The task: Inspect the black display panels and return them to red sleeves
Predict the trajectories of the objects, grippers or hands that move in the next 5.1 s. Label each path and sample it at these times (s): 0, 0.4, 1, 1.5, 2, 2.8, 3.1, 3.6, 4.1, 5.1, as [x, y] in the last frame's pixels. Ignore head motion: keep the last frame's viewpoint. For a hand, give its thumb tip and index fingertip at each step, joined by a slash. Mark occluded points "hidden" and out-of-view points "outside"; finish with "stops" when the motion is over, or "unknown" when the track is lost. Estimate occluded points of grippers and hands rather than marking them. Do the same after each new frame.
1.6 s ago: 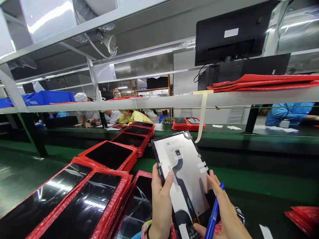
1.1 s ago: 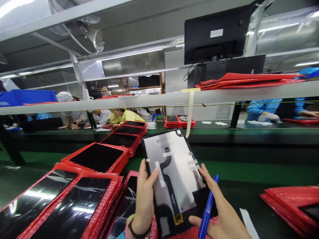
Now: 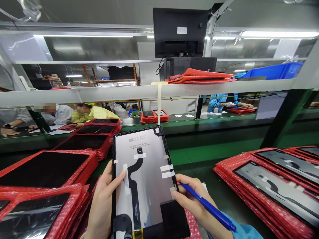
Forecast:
black display panel: [147, 185] [148, 185] [147, 187] [140, 180] [141, 181] [141, 181] [141, 181] [142, 181] [143, 181] [146, 185]
blue pen: [208, 206] [209, 204] [209, 208] [208, 207] [207, 209] [206, 204] [202, 206] [199, 205] [197, 205] [208, 206]
left hand: [125, 167]/[120, 153] [128, 169]/[120, 155] [128, 173]/[119, 159] [126, 178]/[113, 163] [130, 179]/[117, 163] [129, 179]/[116, 162] [127, 177]/[115, 160] [130, 179]/[118, 163] [131, 178]/[118, 162] [131, 176]/[118, 159]
right hand: [173, 191]/[179, 199] [176, 185]/[173, 189] [172, 181]/[180, 190] [175, 176]/[173, 177] [177, 176]/[180, 186] [177, 176]/[180, 186] [177, 174]/[179, 183] [178, 177]/[180, 182] [179, 176]/[180, 182] [172, 181]/[179, 190]

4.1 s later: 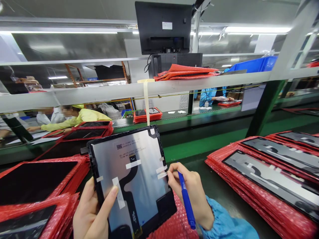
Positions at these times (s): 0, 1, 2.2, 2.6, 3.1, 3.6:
black display panel: [132, 183] [135, 186] [139, 188] [140, 189] [133, 182] [138, 189]
blue pen: [186, 199] [195, 199] [203, 186] [193, 190] [203, 185] [194, 175]
left hand: [117, 182]/[104, 167] [117, 179]/[104, 163] [120, 177]/[113, 162] [122, 177]/[114, 163] [117, 176]/[116, 168] [139, 202]/[154, 188]
right hand: [169, 173]/[170, 178] [161, 179]/[169, 187] [167, 172]/[173, 189] [162, 171]/[177, 184] [180, 155]/[173, 151] [178, 165]/[157, 173]

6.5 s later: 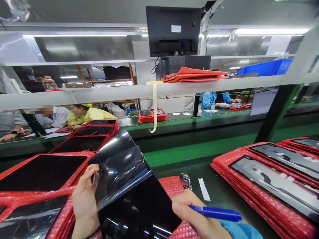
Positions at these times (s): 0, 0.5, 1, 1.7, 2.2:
black display panel: [131, 193] [136, 193] [121, 188] [124, 188] [130, 191]
blue pen: [214, 212] [210, 211] [181, 220] [191, 217] [209, 213]
right hand: [171, 201]/[170, 212] [174, 196]/[166, 177] [152, 225]/[153, 182] [160, 211]/[154, 185] [177, 208]/[163, 183]

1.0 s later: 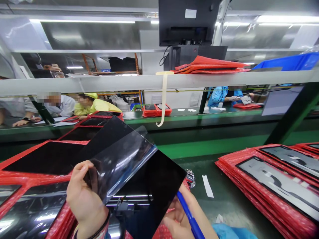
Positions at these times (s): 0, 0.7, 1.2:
black display panel: [129, 179] [132, 179] [140, 184]
blue pen: [190, 216] [203, 215] [226, 214]
right hand: [161, 218]/[160, 176] [171, 207]/[163, 180] [190, 206]/[173, 179]

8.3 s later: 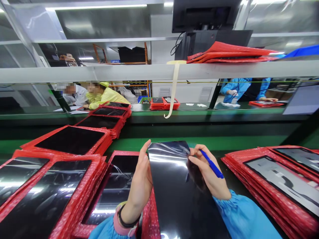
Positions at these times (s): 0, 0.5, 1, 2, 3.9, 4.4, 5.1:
black display panel: [180, 193] [185, 211] [177, 206] [194, 210] [123, 197] [120, 190] [123, 191]
blue pen: [211, 163] [235, 169] [238, 172] [207, 167] hidden [213, 215] [206, 224]
red bubble-wrap sleeve: [151, 218] [151, 218] [151, 218] [151, 218] [124, 195] [119, 193] [124, 195]
left hand: [146, 152]/[149, 141] [149, 156]/[150, 142] [150, 158]/[150, 141] [160, 169]/[159, 162] [118, 161]/[118, 158] [120, 169]/[117, 162] [129, 177]/[130, 166]
right hand: [189, 156]/[197, 151] [211, 154]/[217, 152] [209, 157]/[216, 156] [200, 159]/[199, 158] unknown

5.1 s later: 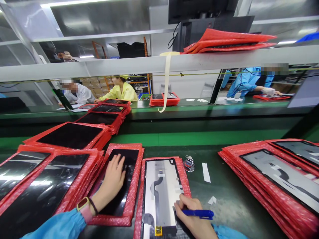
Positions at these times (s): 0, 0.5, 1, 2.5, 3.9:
black display panel: [163, 197] [165, 197] [166, 196] hidden [146, 148]
blue pen: [197, 213] [201, 203] [200, 200] [214, 187] [205, 163]
left hand: [125, 170]/[126, 160] [144, 193]/[146, 183] [154, 185]/[151, 178] [136, 154]/[131, 143] [151, 161]/[151, 151]
right hand: [175, 202]/[184, 213] [177, 195]/[186, 205] [177, 193]/[183, 201] [181, 174]/[178, 172] [187, 151]/[187, 138]

